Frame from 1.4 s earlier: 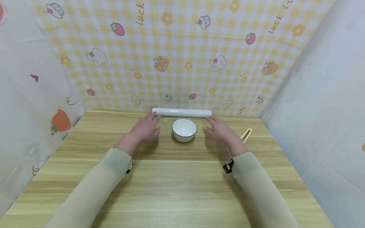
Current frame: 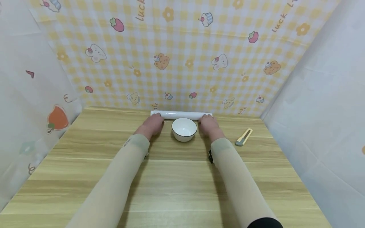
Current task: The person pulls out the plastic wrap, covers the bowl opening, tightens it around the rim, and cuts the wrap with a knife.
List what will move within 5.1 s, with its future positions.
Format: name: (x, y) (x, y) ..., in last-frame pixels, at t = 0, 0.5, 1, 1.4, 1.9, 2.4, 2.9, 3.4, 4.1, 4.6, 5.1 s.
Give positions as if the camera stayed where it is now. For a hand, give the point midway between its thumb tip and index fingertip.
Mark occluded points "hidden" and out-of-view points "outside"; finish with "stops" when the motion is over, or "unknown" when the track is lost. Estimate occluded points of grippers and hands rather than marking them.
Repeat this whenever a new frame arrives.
left hand: (160, 124) (161, 122) (160, 117) (160, 118) (160, 117) (158, 109) (156, 104) (157, 99) (157, 92) (157, 89) (158, 86)
right hand: (198, 125) (199, 123) (199, 121) (199, 121) (199, 119) (201, 112) (202, 105) (205, 101) (208, 96) stops

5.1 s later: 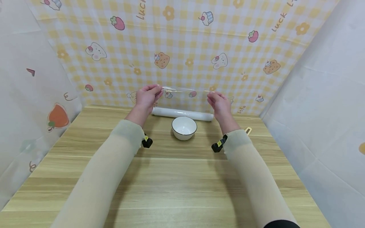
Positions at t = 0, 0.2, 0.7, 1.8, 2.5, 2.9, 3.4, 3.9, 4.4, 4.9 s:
left hand: (158, 85) (158, 85) (158, 86) (157, 98) (159, 108) (157, 116) (155, 128) (154, 140) (154, 147) (153, 148)
right hand: (209, 93) (209, 92) (210, 94) (208, 104) (210, 114) (210, 124) (208, 136) (204, 145) (204, 150) (203, 151)

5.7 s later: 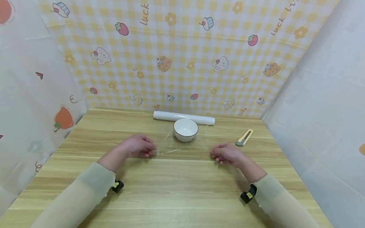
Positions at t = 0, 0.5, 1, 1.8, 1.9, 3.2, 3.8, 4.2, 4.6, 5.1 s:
left hand: (153, 149) (160, 141) (164, 141) (164, 131) (164, 129) (168, 127) (170, 127) (168, 128) (170, 126) (172, 129)
right hand: (209, 153) (209, 142) (205, 140) (205, 136) (204, 135) (198, 129) (196, 126) (198, 126) (198, 126) (195, 128)

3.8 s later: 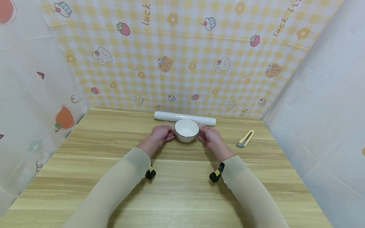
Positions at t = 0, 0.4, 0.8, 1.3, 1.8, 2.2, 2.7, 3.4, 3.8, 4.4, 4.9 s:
left hand: (171, 127) (169, 128) (171, 127) (173, 130) (173, 134) (173, 134) (173, 133) (173, 131) (172, 132) (174, 135) (179, 136)
right hand: (197, 127) (199, 126) (199, 127) (196, 128) (196, 133) (197, 133) (196, 133) (196, 132) (195, 136) (194, 138) (193, 139)

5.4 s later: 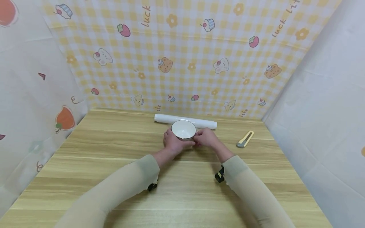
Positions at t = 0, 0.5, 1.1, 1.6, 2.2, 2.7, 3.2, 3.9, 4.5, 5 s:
roll of plastic wrap: (186, 121) (186, 121) (187, 122) (188, 123) (191, 125) (196, 129) (199, 133) (201, 135) stops
left hand: (180, 135) (179, 134) (178, 135) (178, 138) (177, 138) (174, 137) (173, 136) (171, 134) (171, 132) (174, 134)
right hand: (192, 141) (201, 135) (201, 121) (204, 125) (208, 134) (209, 141) (207, 148) (203, 151) stops

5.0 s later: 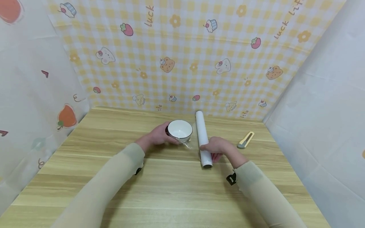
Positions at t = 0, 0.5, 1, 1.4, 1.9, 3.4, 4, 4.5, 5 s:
roll of plastic wrap: (202, 136) (202, 136) (204, 137) (207, 137) (211, 138) (213, 138) (216, 138) (221, 139) (223, 139)
right hand: (203, 151) (205, 144) (196, 134) (202, 133) (209, 138) (209, 134) (215, 137) (219, 141) (222, 138)

